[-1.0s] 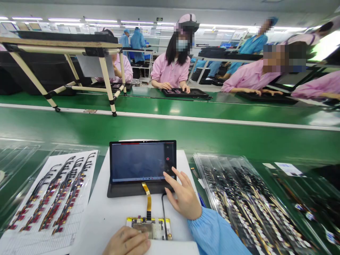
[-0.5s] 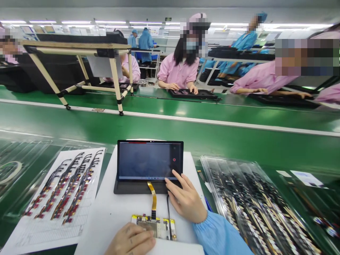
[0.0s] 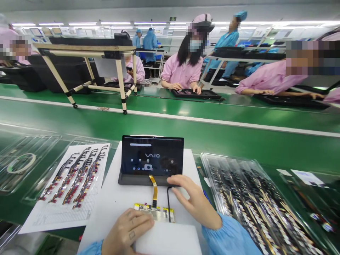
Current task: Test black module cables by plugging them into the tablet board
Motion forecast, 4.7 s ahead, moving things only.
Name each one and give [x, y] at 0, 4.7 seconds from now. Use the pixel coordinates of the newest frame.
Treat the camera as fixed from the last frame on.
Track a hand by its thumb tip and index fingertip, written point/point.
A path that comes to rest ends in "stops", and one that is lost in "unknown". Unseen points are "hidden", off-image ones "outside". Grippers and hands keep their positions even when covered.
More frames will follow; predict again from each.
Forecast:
small white foam pad: [169, 239] [216, 227]
left hand: outside/[155, 221] [154, 250]/[164, 220]

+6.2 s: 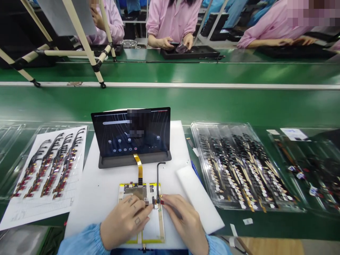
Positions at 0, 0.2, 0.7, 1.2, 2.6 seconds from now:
black module flex cable: [158, 182] [157, 183] [156, 183] [155, 183] [151, 182]
small white foam pad: [199, 198] [199, 198] [199, 198] [199, 198] [149, 218]
left hand: [148, 213]/[153, 206] [147, 213]/[152, 206] [147, 212]/[154, 203] [150, 216]/[155, 207] [138, 232]/[143, 201]
right hand: [167, 203]/[161, 199] [167, 204]/[160, 199] [165, 204]/[158, 197] [170, 209]/[162, 200] [169, 215]/[162, 191]

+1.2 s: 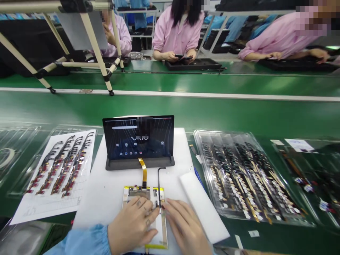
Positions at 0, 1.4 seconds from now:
small white foam pad: [204, 207] [153, 219]
left hand: [153, 220]/[159, 210] [143, 232]/[148, 203]
right hand: [173, 213]/[165, 204] [173, 219]/[166, 194]

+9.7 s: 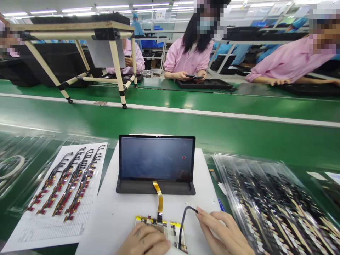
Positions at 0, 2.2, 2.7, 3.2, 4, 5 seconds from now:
black module flex cable: [182, 224] hidden [183, 224] [184, 233] [182, 232] [181, 223]

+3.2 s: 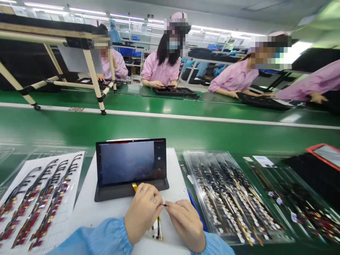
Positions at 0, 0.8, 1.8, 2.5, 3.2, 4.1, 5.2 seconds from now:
black module flex cable: [159, 223] [157, 223] [157, 215] [156, 215] [158, 217] [158, 215] [162, 212]
left hand: [161, 199]/[161, 204] [160, 202]/[160, 203] [93, 160]/[96, 155] [94, 161]/[98, 156] [93, 161]/[99, 156] [94, 161]/[98, 157] [96, 163]/[97, 158]
right hand: [171, 209]/[166, 208] [171, 206]/[164, 203] [172, 200]/[168, 200] [167, 200]/[166, 200] [171, 200]/[167, 201] [174, 199]/[169, 200] [177, 201]/[171, 200]

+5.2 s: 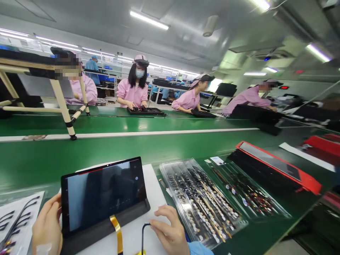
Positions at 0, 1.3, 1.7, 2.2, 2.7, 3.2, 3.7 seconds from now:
black module flex cable: [142, 240] [142, 240] [140, 245] [139, 245] [140, 244] [141, 245] [142, 249]
right hand: [156, 220]/[151, 222] [155, 221]/[150, 222] [155, 220]/[148, 222] [152, 221]/[147, 222] [153, 221]/[147, 223] [155, 222]/[148, 224] [155, 226]/[150, 229]

